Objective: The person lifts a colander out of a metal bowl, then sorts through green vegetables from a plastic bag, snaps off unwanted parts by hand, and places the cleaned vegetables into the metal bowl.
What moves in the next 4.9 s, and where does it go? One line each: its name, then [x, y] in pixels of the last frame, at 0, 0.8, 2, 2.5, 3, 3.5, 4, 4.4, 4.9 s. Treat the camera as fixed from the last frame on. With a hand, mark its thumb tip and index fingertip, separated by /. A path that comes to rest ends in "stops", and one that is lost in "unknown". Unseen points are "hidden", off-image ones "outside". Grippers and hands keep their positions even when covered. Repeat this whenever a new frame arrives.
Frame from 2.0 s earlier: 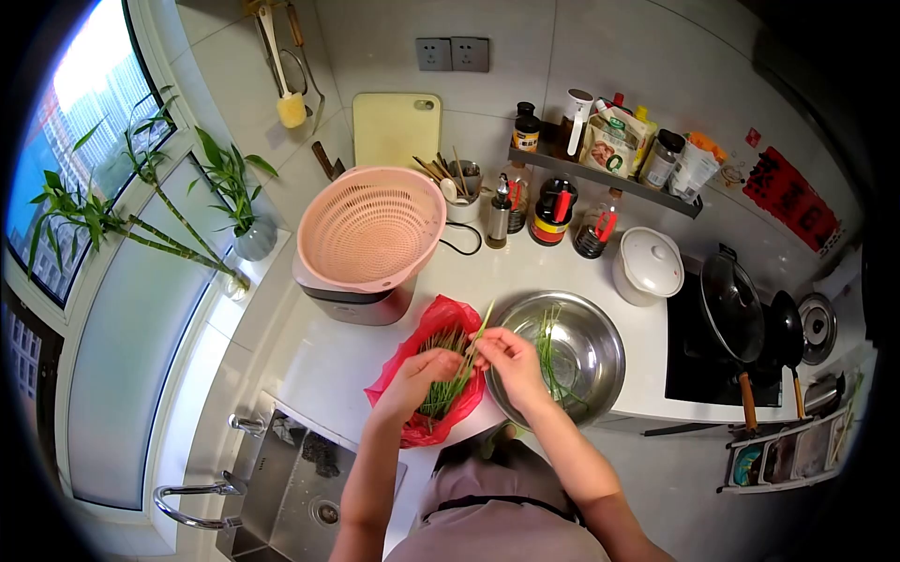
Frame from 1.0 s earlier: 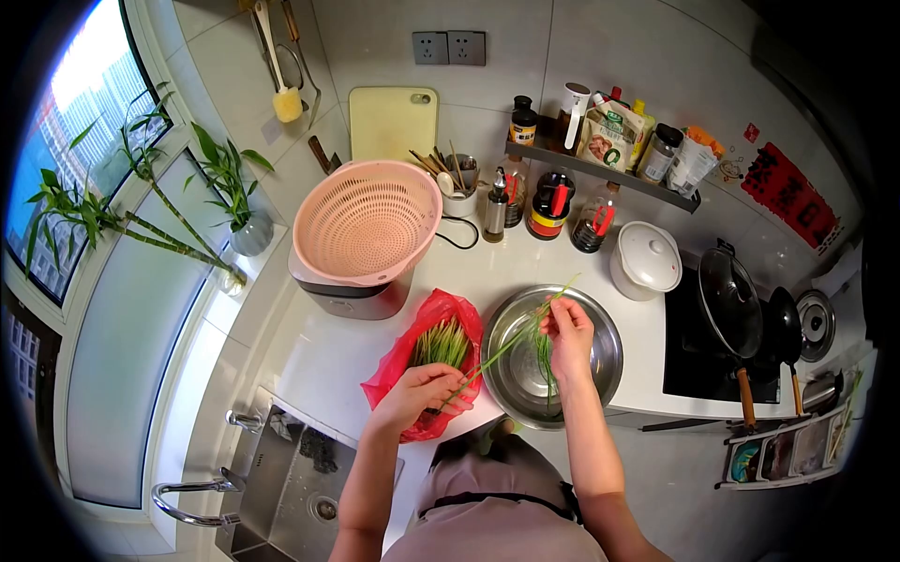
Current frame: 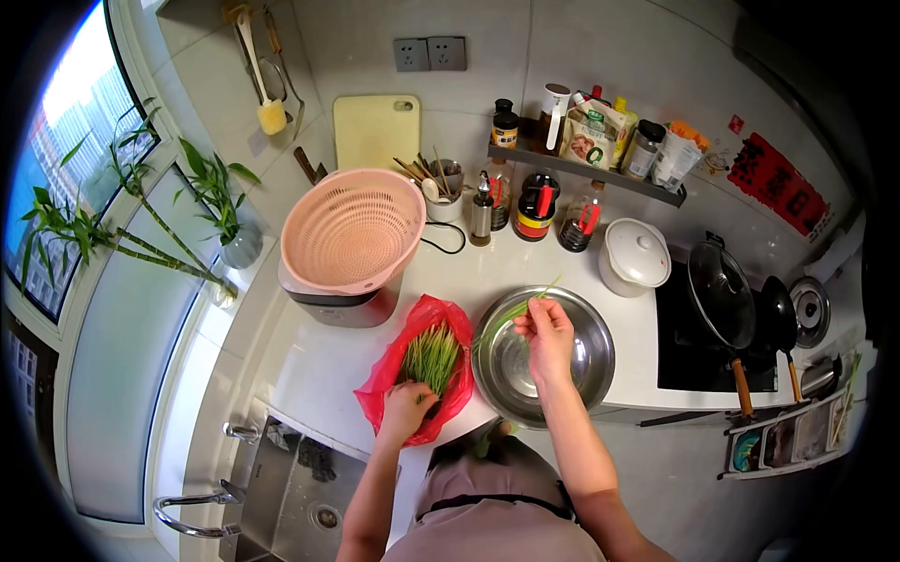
green chive stalks: [512, 312] [502, 310] [547, 332] [546, 330] [565, 350] [543, 336] [532, 334] hidden hidden
left hand: [431, 396]/[428, 392] [467, 379]/[475, 378] [429, 386]/[431, 380] [443, 411]/[437, 416] [453, 396]/[448, 393] [475, 353]/[473, 345] [404, 374]/[399, 370] [443, 379]/[425, 338] [428, 370]/[416, 340]
right hand: [535, 301]/[531, 304] [537, 300]/[534, 305] [558, 329]/[557, 331] [556, 326]/[558, 328] [567, 350]/[569, 347] [537, 337]/[539, 332] [515, 333]/[515, 324] [459, 392]/[461, 387] [466, 391]/[472, 390]

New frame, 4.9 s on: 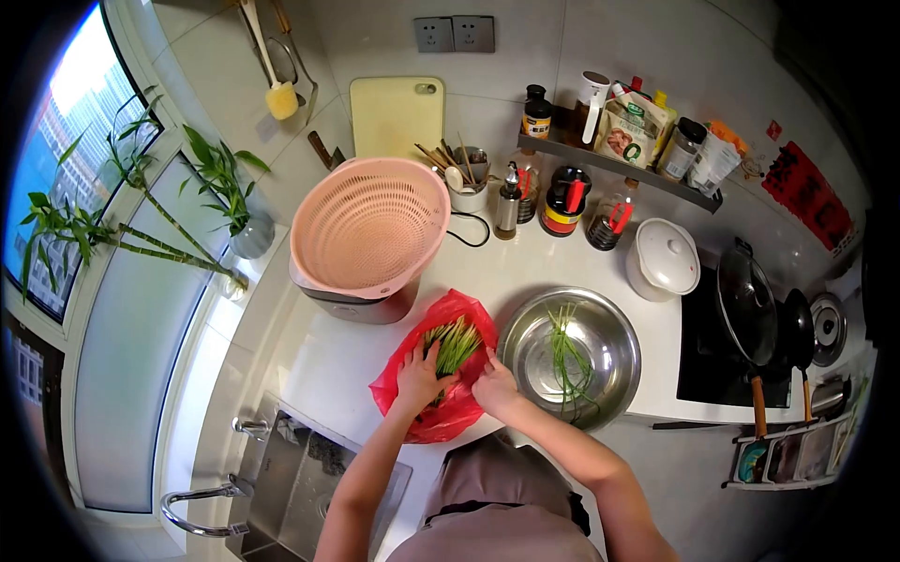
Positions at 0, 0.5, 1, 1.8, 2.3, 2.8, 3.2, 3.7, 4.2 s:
small bunch of green chives: hidden hidden [440, 352] [479, 360] [490, 358] [506, 362] [507, 361] [523, 376] [549, 377]
left hand: [446, 373]/[435, 340] [454, 349]/[448, 345] [442, 348]/[439, 348] [467, 334]/[477, 329] [493, 339]/[494, 336] [503, 340]/[503, 336] [500, 337]/[500, 338] [493, 338]/[490, 338] [461, 379]/[457, 379]
right hand: [484, 396]/[490, 394] [470, 391]/[472, 383] [485, 376]/[483, 364] [488, 358]/[479, 353] [500, 363]/[503, 348] [506, 364]/[510, 356] [512, 365]/[511, 353] [520, 365]/[515, 359] [557, 364]/[546, 358]

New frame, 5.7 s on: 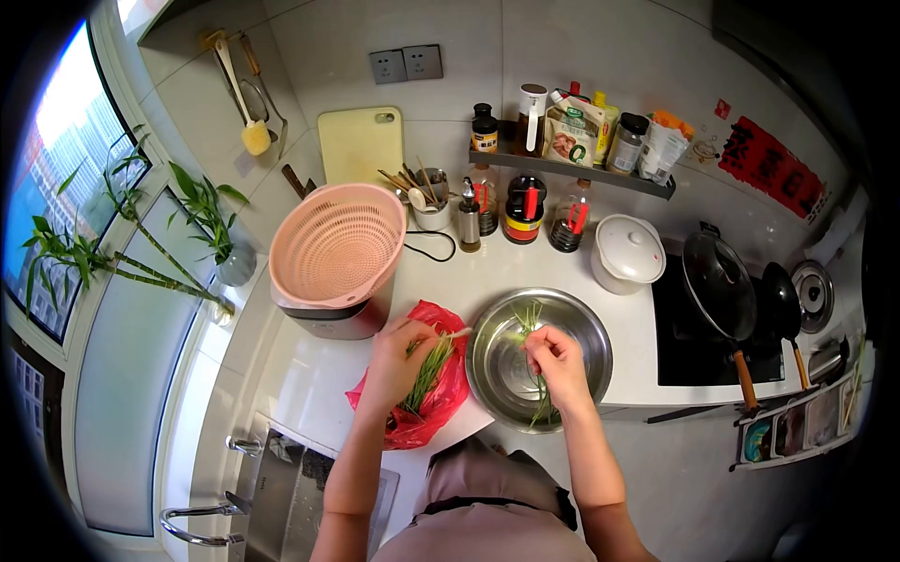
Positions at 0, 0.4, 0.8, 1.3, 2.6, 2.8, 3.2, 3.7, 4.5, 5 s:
small bunch of green chives: [537, 368] [492, 357] [489, 359] [496, 368] [541, 357] [533, 359] [524, 363] [510, 358] [484, 342] [497, 345]
left hand: [432, 339]/[429, 337] [458, 335]/[458, 335] [443, 329]/[436, 328] [452, 339]/[459, 324] [347, 362]/[350, 357] [365, 377]/[364, 376] [418, 402]/[418, 404] [427, 409]/[427, 410] [465, 356]/[469, 356] [443, 373]/[442, 366]
right hand: [529, 339]/[525, 347] [493, 334]/[490, 334] [481, 347]/[481, 346] [493, 350]/[485, 351] [553, 334]/[547, 336] [544, 336]/[539, 338] [534, 339]/[528, 340] [529, 334]/[524, 330] [493, 335]/[489, 329] [519, 320]/[517, 318]

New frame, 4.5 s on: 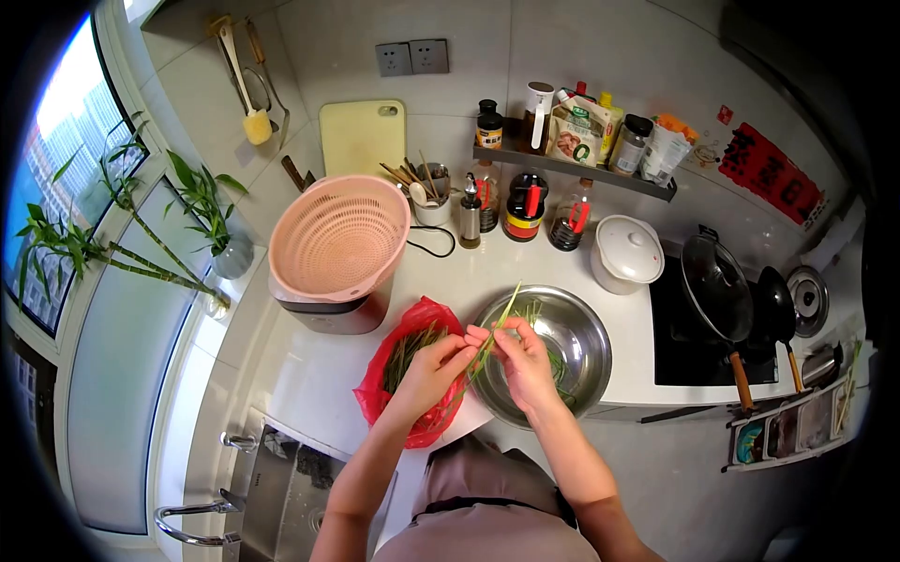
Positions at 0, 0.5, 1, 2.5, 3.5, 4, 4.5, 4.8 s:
small bunch of green chives: [491, 339] [503, 341] [516, 339] [553, 335] [555, 344] [564, 337] [556, 336] [545, 339]
left hand: [471, 352]/[474, 353] [449, 369]/[447, 362] [469, 380]/[472, 373] [464, 370]/[471, 355] [469, 393]/[479, 391] [456, 394]/[463, 389] [432, 396]/[431, 383] [437, 406]/[432, 385]
right hand: [500, 331]/[496, 325] [525, 317]/[523, 315] [544, 313]/[542, 312] [599, 307]/[593, 300] [619, 311]/[613, 306] [617, 311]/[611, 307] [602, 314]/[597, 311] [584, 316]/[582, 313]

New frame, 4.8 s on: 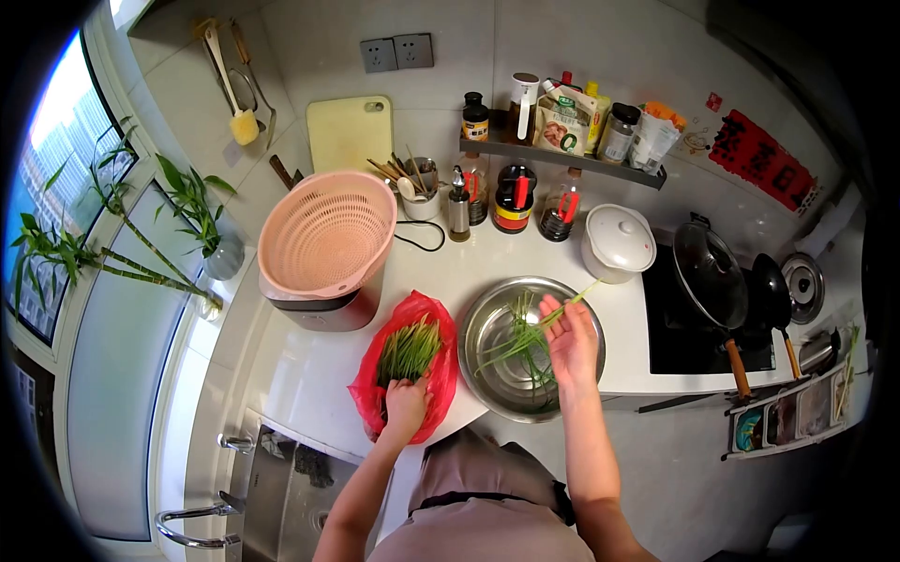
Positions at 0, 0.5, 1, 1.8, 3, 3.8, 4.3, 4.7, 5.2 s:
small bunch of green chives: [536, 329] [487, 352] [481, 364] [489, 330] [500, 356] [531, 342] hidden hidden hidden
left hand: [431, 400]/[425, 379] [441, 355]/[438, 346] [467, 348]/[467, 345] [466, 362]/[463, 359] [468, 356]/[470, 350] [415, 374]/[412, 371] [434, 374]/[427, 371] [432, 344]/[427, 342] [409, 325]/[420, 325]
right hand: [575, 305]/[572, 302] [489, 341]/[491, 336] [478, 356]/[480, 352] [511, 328]/[508, 330] [493, 350]/[492, 355] [535, 317]/[536, 309] [510, 335]/[508, 326] [496, 354]/[487, 352] [470, 339]/[460, 332]

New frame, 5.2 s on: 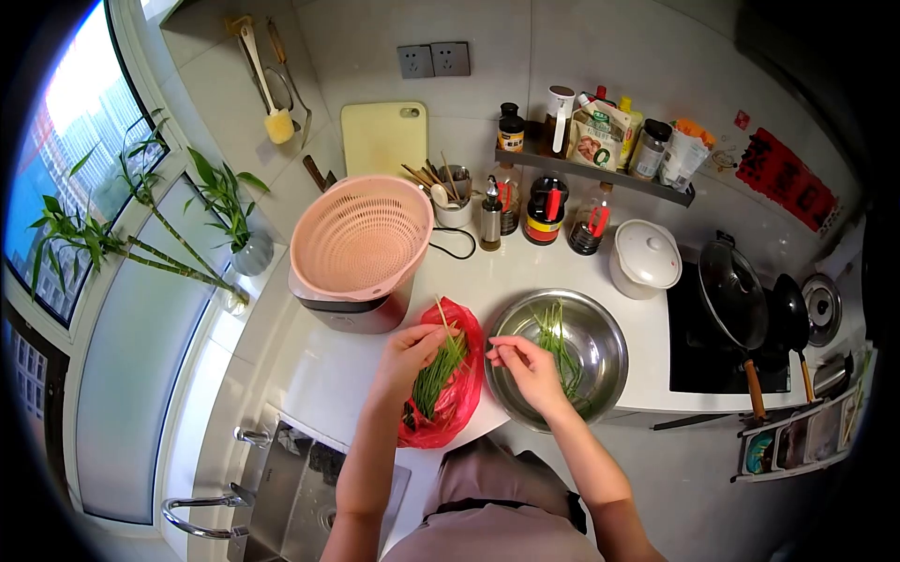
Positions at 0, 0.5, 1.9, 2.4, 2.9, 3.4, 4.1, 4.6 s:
green chive stalks: [446, 337] [487, 347] [550, 354] [546, 355] [544, 356] [540, 357] [536, 356] [557, 344]
left hand: [442, 332]/[452, 332] [486, 342]/[488, 342] [453, 412]/[447, 410] [505, 382]/[515, 375] [524, 380]/[534, 369] [521, 375]/[530, 369] [513, 370]/[521, 366] [457, 366]/[458, 359]
right hand: [501, 349]/[491, 341] [490, 357]/[497, 343] [572, 325]/[567, 324] [568, 324]/[563, 323] [567, 328]/[563, 327] [556, 333]/[554, 334] [548, 339]/[546, 340] [574, 327]/[570, 327]

